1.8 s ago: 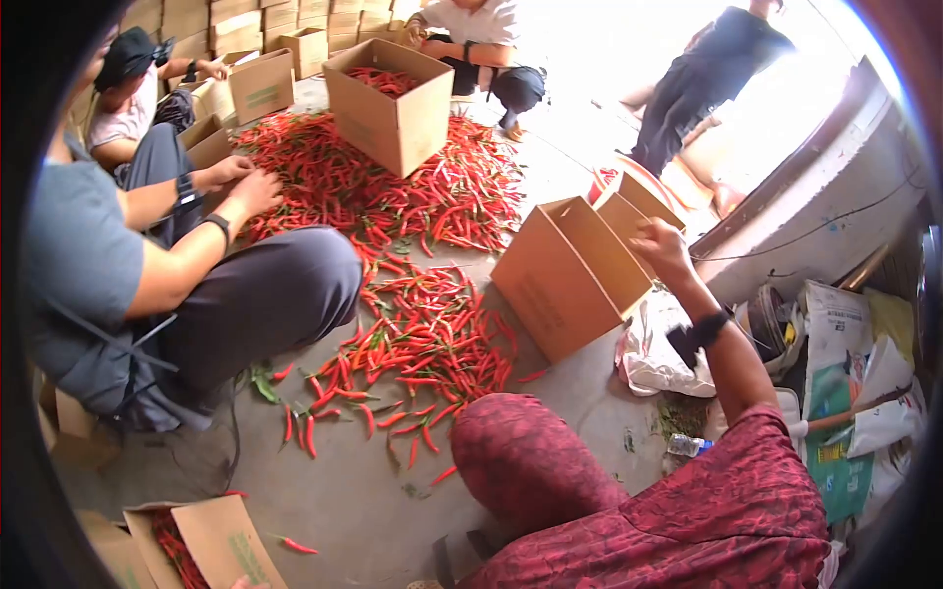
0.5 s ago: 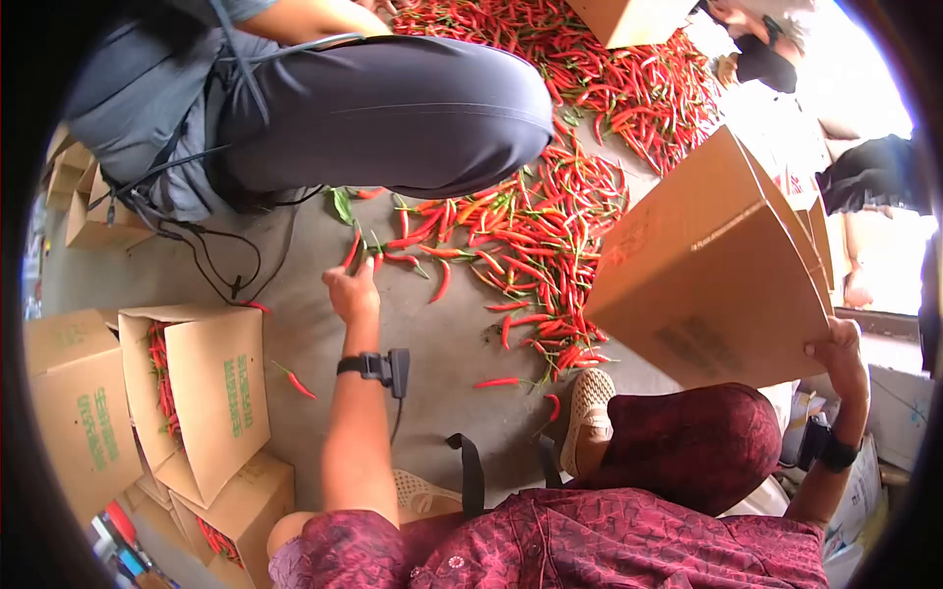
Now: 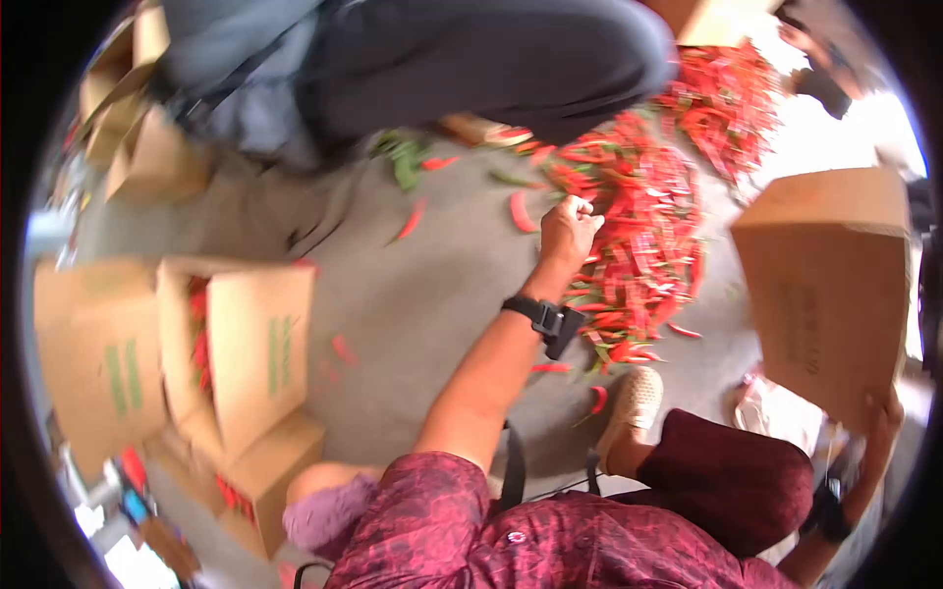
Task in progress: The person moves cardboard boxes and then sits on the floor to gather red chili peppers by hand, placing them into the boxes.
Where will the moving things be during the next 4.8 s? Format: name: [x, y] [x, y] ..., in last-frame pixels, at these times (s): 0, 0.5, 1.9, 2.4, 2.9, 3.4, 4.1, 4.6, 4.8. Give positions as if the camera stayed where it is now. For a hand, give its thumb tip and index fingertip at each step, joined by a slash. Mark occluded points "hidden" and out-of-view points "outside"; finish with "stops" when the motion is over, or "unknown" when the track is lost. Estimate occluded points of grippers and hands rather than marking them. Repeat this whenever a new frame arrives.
open cardboard box with green print: [825, 287] [787, 239] [716, 299] [689, 338] [723, 197] [585, 291] [520, 371] [560, 253] [584, 252]
single red chili pepper: [343, 350] [386, 312] hidden hidden hidden hidden hidden hidden hidden
left hand: [582, 222]/[569, 208] [384, 292]/[379, 294] [629, 389]/[630, 383] [596, 341]/[593, 346] [625, 212]/[614, 217] [578, 263]/[574, 280] [451, 372]/[447, 362] [528, 206]/[531, 200] [541, 219]/[535, 183]
right hand: [871, 384]/[871, 367] [863, 338]/[860, 325] [833, 345]/[834, 322] [802, 339]/[802, 323] [853, 259]/[859, 254] [760, 316]/[760, 309] [694, 343]/[700, 324] [718, 249]/[720, 239] [737, 243]/[741, 244]

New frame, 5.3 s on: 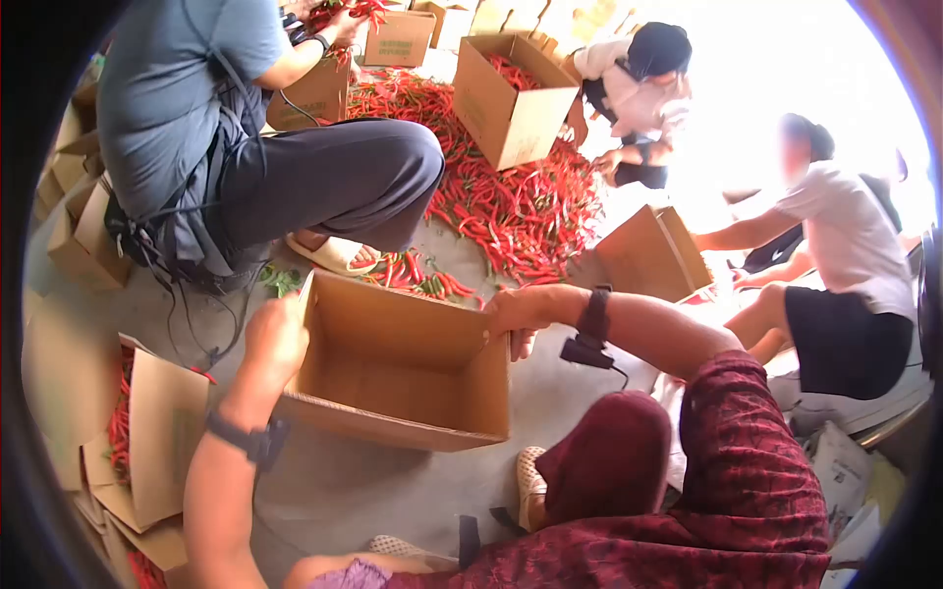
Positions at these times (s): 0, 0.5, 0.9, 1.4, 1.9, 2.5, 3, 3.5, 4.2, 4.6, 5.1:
open cardboard box with green print: [398, 365] [381, 352] [366, 381] [382, 415] [382, 415] [382, 415] [372, 412] [354, 419] [355, 376] [367, 393] [407, 369]
left hand: [292, 324]/[294, 314] [296, 299]/[298, 290] [326, 297]/[327, 267] [502, 255]/[483, 258] [579, 266]/[561, 265] [567, 294]/[562, 278] [435, 373]/[398, 385] [413, 424]/[406, 428] [417, 403]/[412, 413] [414, 415]/[421, 423] [480, 363]/[453, 374]
right hand: [499, 349]/[491, 345] [568, 333]/[567, 336] [534, 280]/[531, 272] [569, 184]/[575, 179] [552, 199]/[556, 191] [557, 244]/[564, 233] [452, 306]/[432, 300] [603, 406]/[600, 409] [600, 498]/[605, 501] [616, 395]/[617, 398] [564, 301]/[567, 302]

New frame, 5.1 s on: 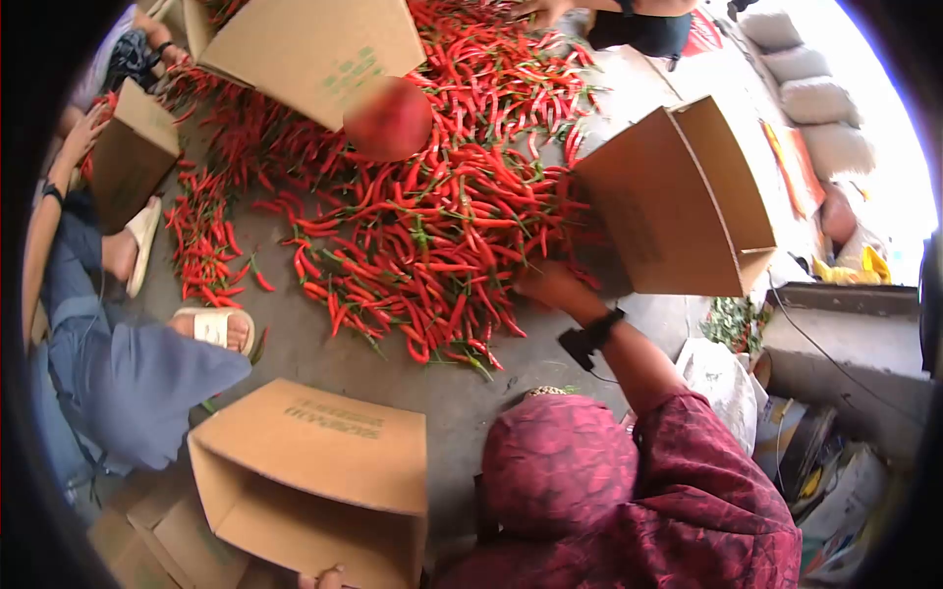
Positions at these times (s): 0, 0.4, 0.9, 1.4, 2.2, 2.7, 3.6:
bunch of red chili peppers: hidden hidden hidden [446, 249] [447, 234] [507, 214] outside
left hand: [334, 561]/[323, 552] outside/[230, 582] [290, 407]/[274, 389] [344, 258]/[352, 273] [424, 233]/[397, 234] [521, 239]/[450, 184] outside
right hand: [520, 299]/[528, 293] [564, 196]/[573, 192] [543, 182]/[536, 178] [529, 163]/[521, 157] [473, 213]/[451, 198] [578, 253]/[537, 168] outside

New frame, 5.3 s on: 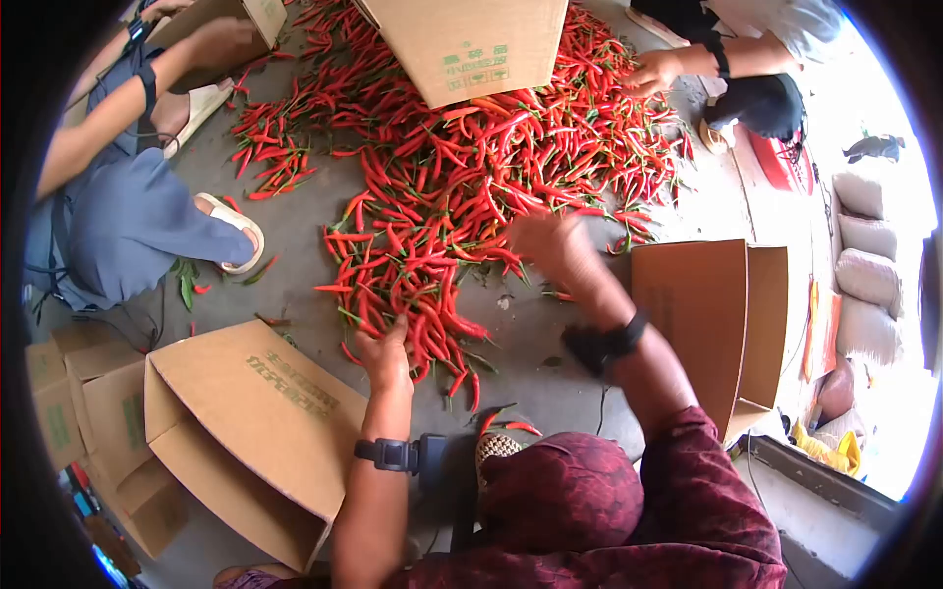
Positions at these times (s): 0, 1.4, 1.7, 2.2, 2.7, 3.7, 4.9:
bunch of red chili peppers: hidden hidden hidden hidden [451, 250] [438, 241] [213, 465]
left hand: [408, 314]/[383, 316] [423, 320]/[375, 303] [420, 321]/[383, 313] [415, 323]/[353, 310] [410, 268]/[397, 271] [449, 263]/[440, 242] [208, 497]/[189, 463]
right hand: [515, 252]/[510, 243] [570, 259]/[565, 253] [622, 446]/[618, 452] [596, 472]/[601, 471] [564, 163]/[573, 165] [441, 293]/[457, 242] [259, 524]/[209, 494]

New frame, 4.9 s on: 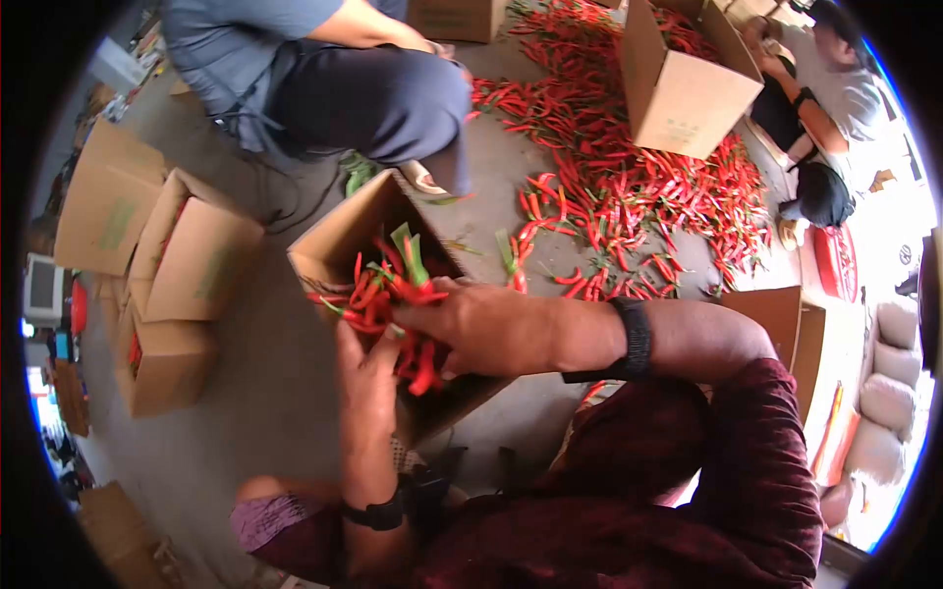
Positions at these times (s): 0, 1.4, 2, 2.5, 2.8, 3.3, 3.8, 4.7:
bunch of red chili peppers: hidden hidden hidden hidden hidden hidden [635, 283] [666, 277]
left hand: [390, 322]/[369, 289] [607, 260]/[584, 267] [618, 256]/[599, 269] [578, 257]/[562, 273] [605, 256]/[582, 270] [608, 254]/[577, 267] [613, 260]/[584, 271] [693, 278]/[673, 258]
right hand: [447, 367]/[404, 315] [732, 190]/[753, 189] [713, 188]/[730, 196] [694, 230]/[708, 231] [730, 190]/[739, 185] [674, 238]/[681, 217] [708, 261]/[715, 255] [691, 267]/[679, 256]

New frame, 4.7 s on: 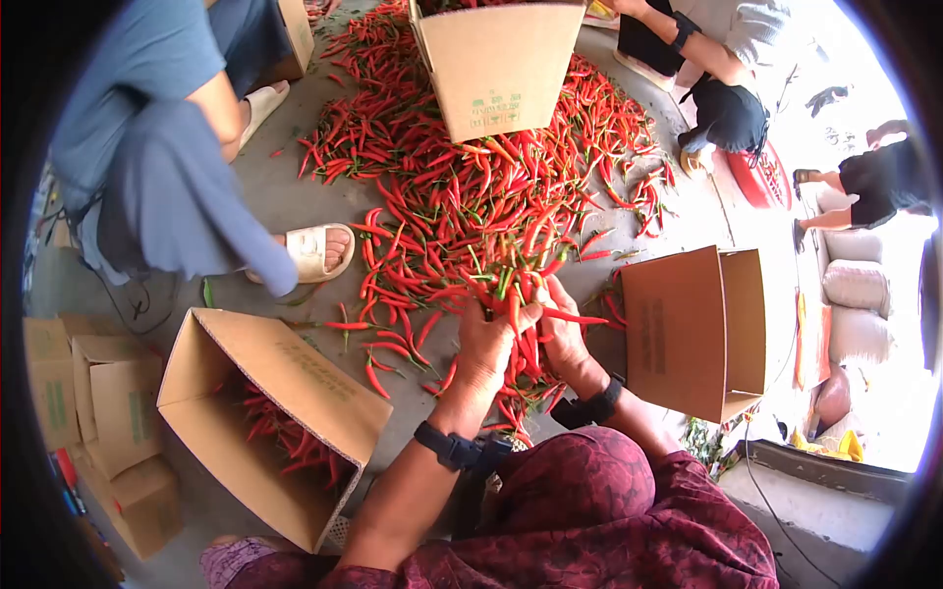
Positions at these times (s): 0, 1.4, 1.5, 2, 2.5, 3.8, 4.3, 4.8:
bunch of red chili peppers: [516, 302] [282, 441] [282, 441] [282, 441] [282, 441] hidden hidden hidden
bunch of red chili peppers: hidden [522, 363] [522, 363] [522, 363] [522, 363] [229, 415] [276, 429] [276, 429]
left hand: [537, 306]/[512, 281] [225, 459]/[212, 442] [220, 478]/[217, 471] [432, 508]/[427, 515] [418, 459]/[405, 461] [202, 423]/[185, 398] [95, 464]/[107, 456] [245, 467]/[243, 458]
right hand: [536, 288]/[524, 272] [231, 420]/[228, 407] [342, 390]/[340, 395] [474, 422]/[469, 409] [588, 306]/[609, 285] [253, 468]/[188, 365] [429, 276]/[423, 270] [447, 451]/[414, 449]

